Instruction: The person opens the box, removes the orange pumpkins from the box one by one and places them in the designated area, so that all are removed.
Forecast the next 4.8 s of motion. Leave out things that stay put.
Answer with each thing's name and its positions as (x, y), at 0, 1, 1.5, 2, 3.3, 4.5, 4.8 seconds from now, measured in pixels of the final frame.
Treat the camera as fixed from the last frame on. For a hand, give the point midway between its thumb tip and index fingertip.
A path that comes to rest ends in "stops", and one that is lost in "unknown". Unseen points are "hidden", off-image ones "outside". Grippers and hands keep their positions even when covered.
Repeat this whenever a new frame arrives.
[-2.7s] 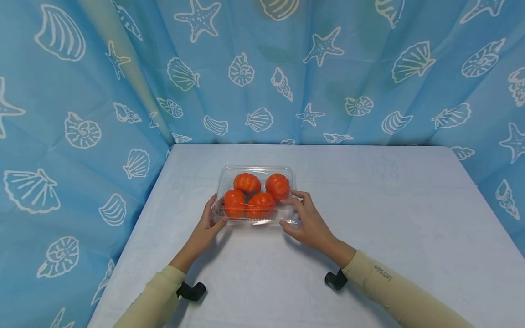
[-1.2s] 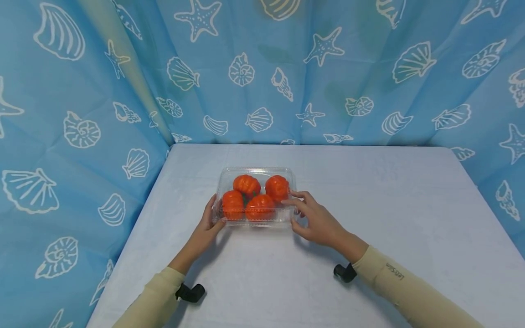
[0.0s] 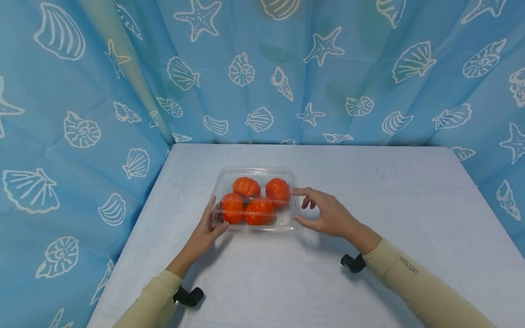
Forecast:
clear plastic clamshell box: (256, 199) (256, 196) (256, 191) (256, 189) (258, 185) stops
right hand: (297, 204) (297, 171) (297, 155) (297, 147) (299, 133) (300, 142) (300, 147)

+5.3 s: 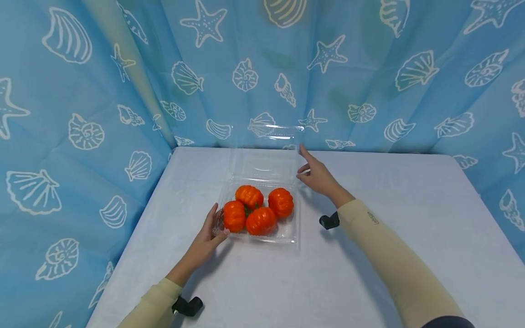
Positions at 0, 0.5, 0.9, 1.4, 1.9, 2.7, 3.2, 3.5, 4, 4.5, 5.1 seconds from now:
right hand: (301, 160) (300, 165) (299, 170) (299, 172) (299, 172) (305, 174) (302, 179) (293, 184) (287, 190) (283, 193) (282, 194)

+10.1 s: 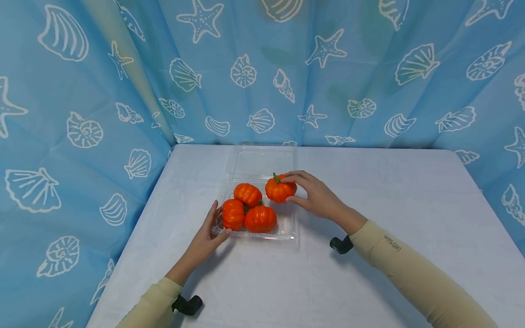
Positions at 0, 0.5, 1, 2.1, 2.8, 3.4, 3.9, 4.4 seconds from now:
small orange pumpkin: (281, 189) (285, 187) (287, 188) (296, 187) (314, 190) (323, 198) stops
right hand: (287, 190) (292, 190) (293, 190) (303, 190) (321, 192) (330, 201) stops

